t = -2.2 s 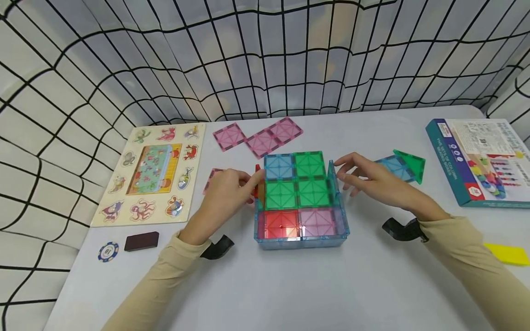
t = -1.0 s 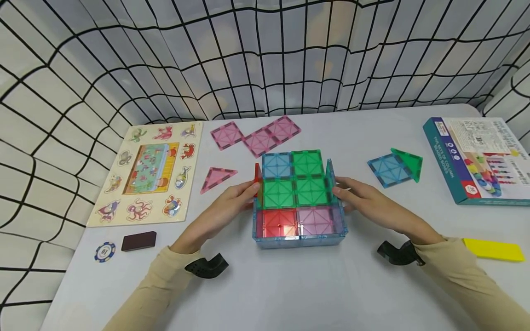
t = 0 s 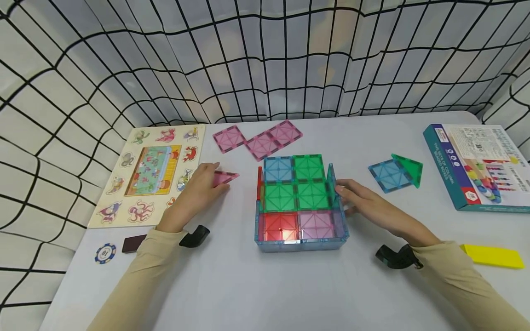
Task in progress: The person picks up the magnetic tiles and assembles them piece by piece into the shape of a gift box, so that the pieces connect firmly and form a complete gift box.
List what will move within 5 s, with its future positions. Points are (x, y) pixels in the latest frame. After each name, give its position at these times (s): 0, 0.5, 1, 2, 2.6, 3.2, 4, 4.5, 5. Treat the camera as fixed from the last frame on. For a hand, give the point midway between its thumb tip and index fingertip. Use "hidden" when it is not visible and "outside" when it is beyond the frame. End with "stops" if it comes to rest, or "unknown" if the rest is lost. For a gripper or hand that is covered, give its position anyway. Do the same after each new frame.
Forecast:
left hand: (215, 174) (218, 171) (245, 156) (249, 161) (249, 163) (250, 173) stops
right hand: (324, 186) (326, 166) (323, 147) (319, 157) (318, 161) (317, 167) (320, 168) (318, 167) (316, 167)

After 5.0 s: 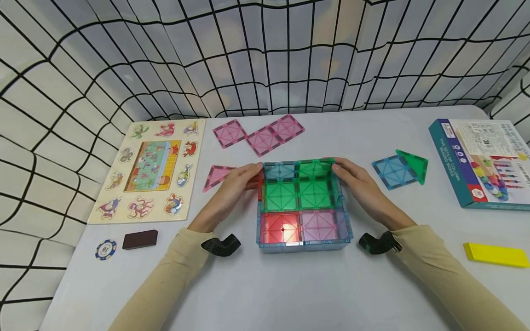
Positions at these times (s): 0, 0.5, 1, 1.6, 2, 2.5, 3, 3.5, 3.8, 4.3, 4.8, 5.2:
blue square magnetic tile: (395, 172) (395, 172) (395, 172) (395, 172) (395, 172) (394, 173) (397, 177) (400, 177) (402, 177) (393, 176) (317, 154) (282, 173)
green triangular magnetic tile: (417, 165) (417, 165) (417, 165) (417, 165) (417, 165) (417, 165) (421, 179) (426, 195) (426, 196) (419, 195) (415, 193) (411, 190)
left hand: (255, 168) (254, 168) (256, 170) (253, 173) (253, 173) (221, 172) (217, 173) (255, 189) stops

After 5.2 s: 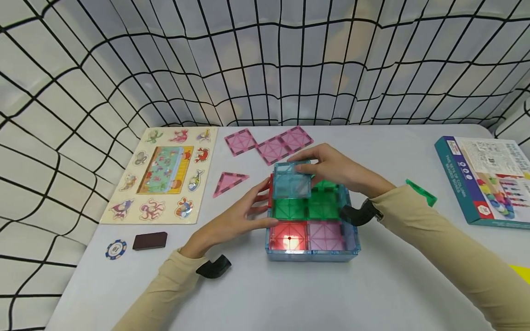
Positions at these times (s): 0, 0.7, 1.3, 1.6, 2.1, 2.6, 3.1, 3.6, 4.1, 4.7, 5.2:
pink square magnetic tile: (296, 139) (296, 139) (296, 139) (296, 139) (296, 139) (294, 140) (300, 145) (330, 154) (354, 140) (374, 151) (370, 139)
pink square magnetic tile: (272, 151) (272, 151) (272, 151) (272, 151) (272, 151) (272, 151) (274, 152) (304, 151) (327, 141) (350, 156) (341, 143)
right hand: (283, 167) (282, 187) (288, 182) (350, 155) (334, 152) (288, 143) (289, 147) (316, 154) (339, 142) (359, 153) (354, 141)

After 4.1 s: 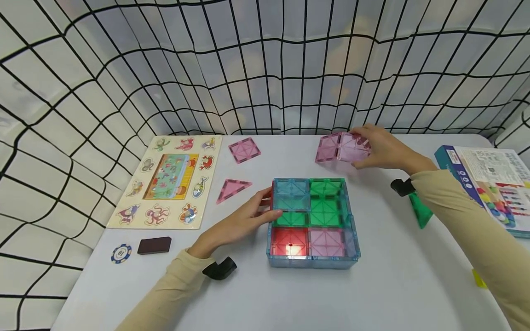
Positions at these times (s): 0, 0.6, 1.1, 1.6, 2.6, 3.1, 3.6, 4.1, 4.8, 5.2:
pink square magnetic tile: (354, 148) (373, 158) (369, 146) (321, 176) (343, 179) (333, 191) (329, 195) stops
pink square magnetic tile: (328, 148) (350, 163) (340, 150) (302, 176) (248, 218) (251, 219) (251, 219) (251, 219) (249, 219) (251, 207)
left hand: (267, 198) (261, 176) (287, 170) (290, 180) (239, 217) (257, 205) (268, 201) (260, 192) (239, 216) (245, 209)
right hand: (340, 150) (359, 160) (353, 148) (306, 179) (330, 181) (319, 190) (315, 196) stops

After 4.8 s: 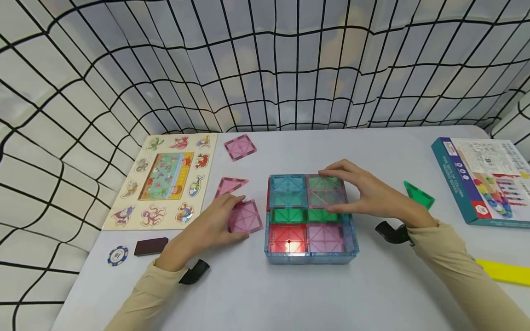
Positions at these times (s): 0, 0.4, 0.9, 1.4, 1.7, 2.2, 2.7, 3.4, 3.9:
pink square magnetic tile: (245, 218) (246, 206) (289, 229) stops
left hand: (235, 215) (241, 208) (283, 227) (265, 215) (262, 230) (267, 227) unknown
right hand: (314, 193) (313, 193) (313, 193) (313, 193) (316, 198) (316, 215) (302, 236) (322, 190) (322, 189)

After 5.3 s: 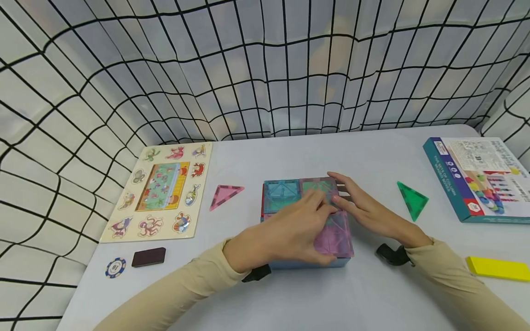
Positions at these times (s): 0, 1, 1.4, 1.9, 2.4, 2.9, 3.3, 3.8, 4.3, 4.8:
left hand: (322, 235) (277, 206) (254, 189) (256, 191) (256, 191) (256, 192) (255, 192) (255, 195) stops
right hand: (320, 185) (326, 200) (325, 241) (327, 244) (327, 242) (327, 214) (327, 201) (327, 202) (328, 201) (326, 194)

